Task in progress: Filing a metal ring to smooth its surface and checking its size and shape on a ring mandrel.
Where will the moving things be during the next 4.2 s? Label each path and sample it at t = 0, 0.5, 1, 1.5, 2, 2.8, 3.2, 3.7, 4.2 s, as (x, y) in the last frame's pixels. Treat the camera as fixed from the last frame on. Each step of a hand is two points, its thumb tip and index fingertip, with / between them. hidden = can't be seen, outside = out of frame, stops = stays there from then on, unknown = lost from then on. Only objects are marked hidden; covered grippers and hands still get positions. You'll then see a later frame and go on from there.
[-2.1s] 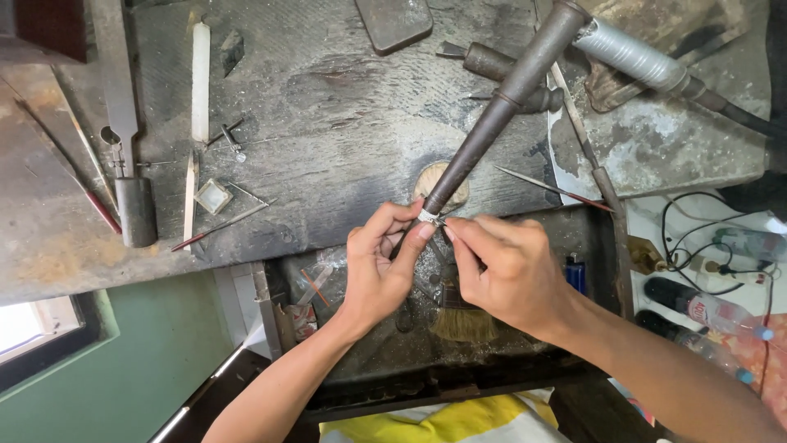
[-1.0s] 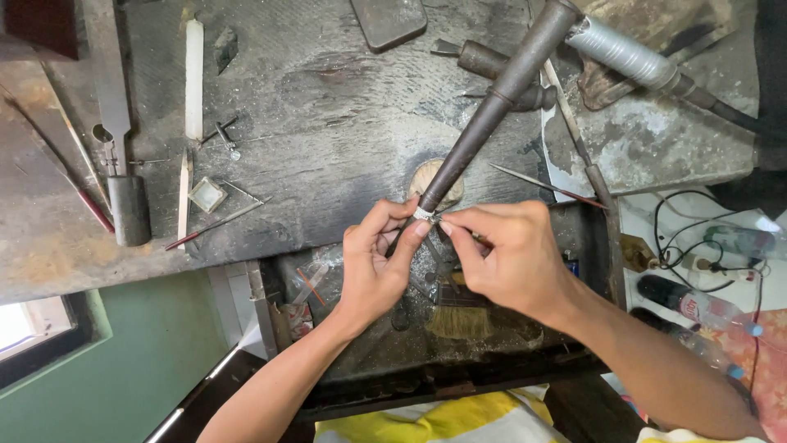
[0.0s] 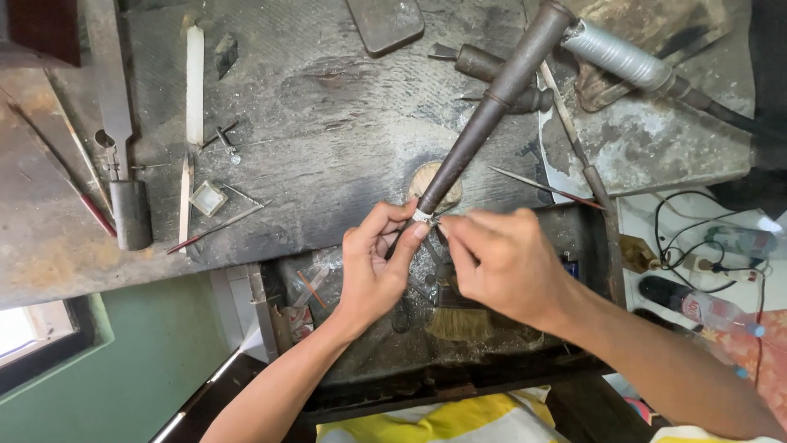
small wooden-handled file: (439, 223) (440, 221) (476, 223) (470, 233) (436, 221) (434, 221) (465, 232) (493, 247) (493, 249)
right hand: (454, 230)/(439, 239) (456, 226)/(442, 239) (449, 222)/(449, 231) (446, 221)/(440, 234) (455, 225)/(441, 229) (454, 221)/(443, 226) (445, 216)/(456, 235) (470, 240)/(457, 236) (464, 251)/(458, 224)

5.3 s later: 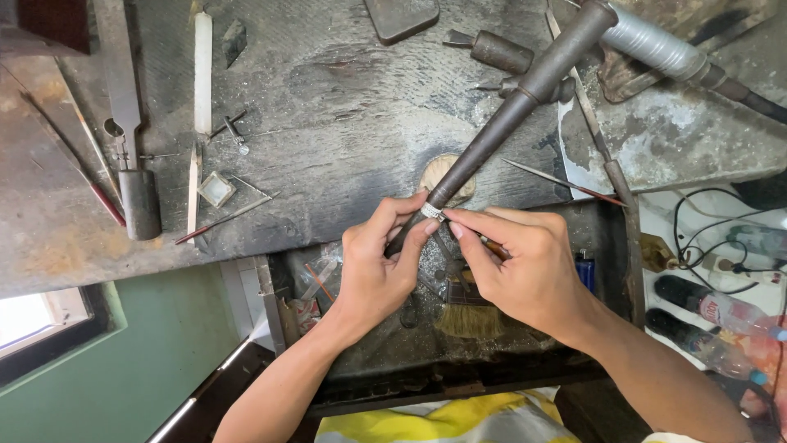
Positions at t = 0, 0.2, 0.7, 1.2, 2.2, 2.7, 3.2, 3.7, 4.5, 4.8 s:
tapered steel ring mandrel: (507, 121) (507, 120) (508, 121) (506, 120) (503, 121) (504, 121) (502, 122) (502, 122) (496, 118) (491, 116)
small wooden-handled file: (488, 244) (488, 242) (485, 241) (486, 237) (451, 223) (452, 223) (478, 241) (481, 238) (496, 242) (496, 246)
right hand: (460, 220)/(438, 216) (461, 218)/(436, 212) (462, 219)/(439, 220) (462, 218)/(447, 227) (461, 224)/(449, 236) (459, 222)/(447, 233) (460, 221)/(448, 230) (459, 223)/(449, 231) (478, 225)/(457, 219) (473, 232)/(457, 220)

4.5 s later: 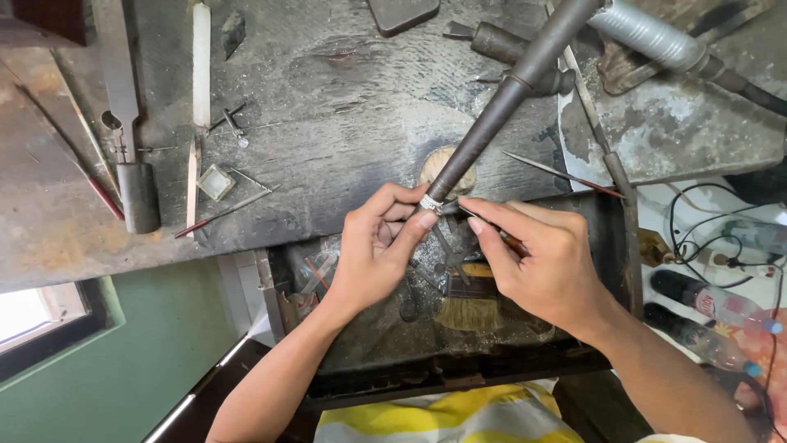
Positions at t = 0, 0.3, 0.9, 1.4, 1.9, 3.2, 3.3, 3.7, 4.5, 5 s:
small wooden-handled file: (498, 231) (498, 235) (489, 243) (486, 242) (486, 242) (476, 244) (476, 245) (485, 235) (476, 236) (446, 214)
right hand: (479, 215)/(459, 209) (475, 221)/(459, 210) (465, 219)/(443, 213) (462, 214)/(440, 213) (463, 213)/(441, 211) (460, 212)/(446, 225) (460, 216)/(446, 229) (460, 210)/(453, 225) (459, 212)/(450, 224) (458, 222)/(445, 230)

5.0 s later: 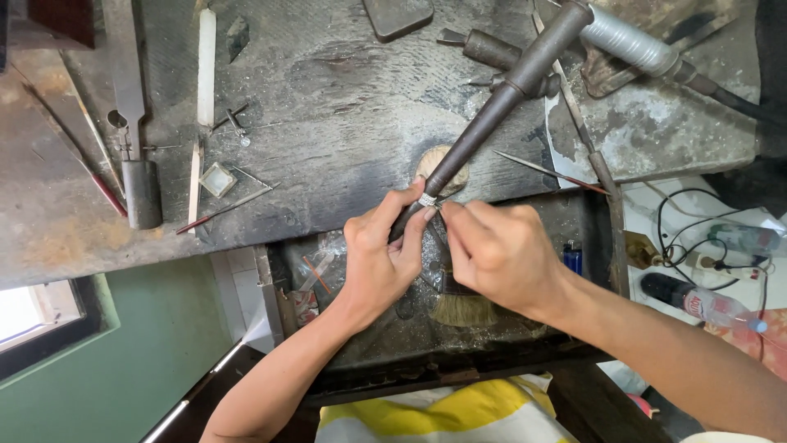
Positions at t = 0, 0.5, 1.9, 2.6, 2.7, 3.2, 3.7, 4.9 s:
small wooden-handled file: (440, 207) (440, 207) (496, 221) (474, 232) stops
left hand: (427, 209)/(427, 199) (425, 209)/(426, 196) (424, 207)/(426, 190) (425, 209)/(423, 183) stops
right hand: (451, 215)/(439, 222) (449, 218)/(440, 219) (472, 209)/(457, 214) (453, 210)/(433, 206) (452, 209)/(431, 208) (451, 207)/(430, 206) (455, 209)/(431, 202) (450, 206)/(443, 216)

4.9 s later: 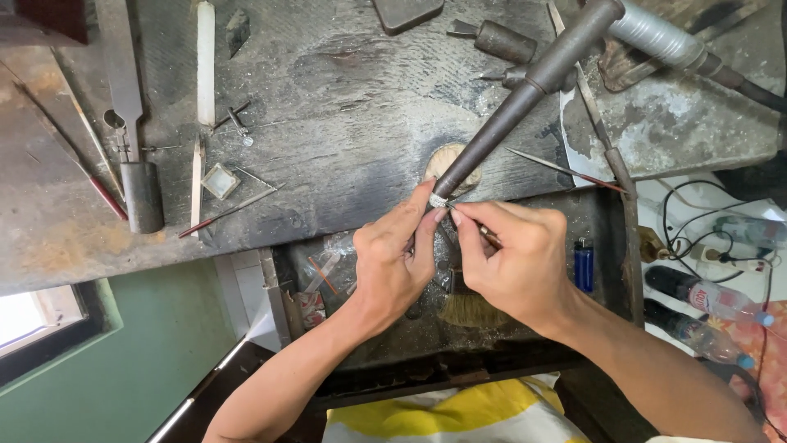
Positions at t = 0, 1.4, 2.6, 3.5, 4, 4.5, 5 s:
small wooden-handled file: (487, 234) (480, 230) (447, 209) (481, 226) (514, 247) (511, 249) (500, 246)
right hand: (462, 208)/(455, 218) (460, 206)/(457, 224) (459, 223)/(454, 227) (460, 207)/(455, 226) (491, 226)/(477, 224) (490, 233)/(476, 223) (471, 237)/(464, 212)

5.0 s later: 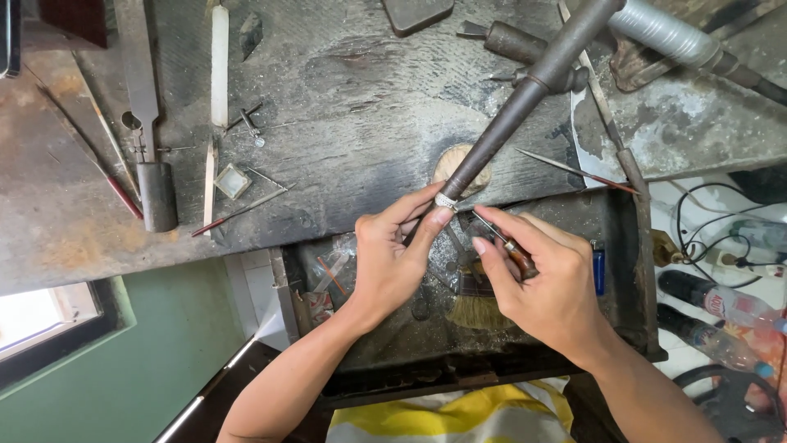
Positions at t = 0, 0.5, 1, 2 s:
small wooden-handled file: (510, 247) (496, 245) (499, 246) (528, 234)
left hand: (449, 207)/(448, 181) (447, 213)/(442, 188) (448, 212)/(442, 187) (435, 207)/(444, 198)
right hand: (482, 239)/(474, 213) (472, 216)/(450, 206) (474, 215)/(453, 205) (498, 228)/(492, 206)

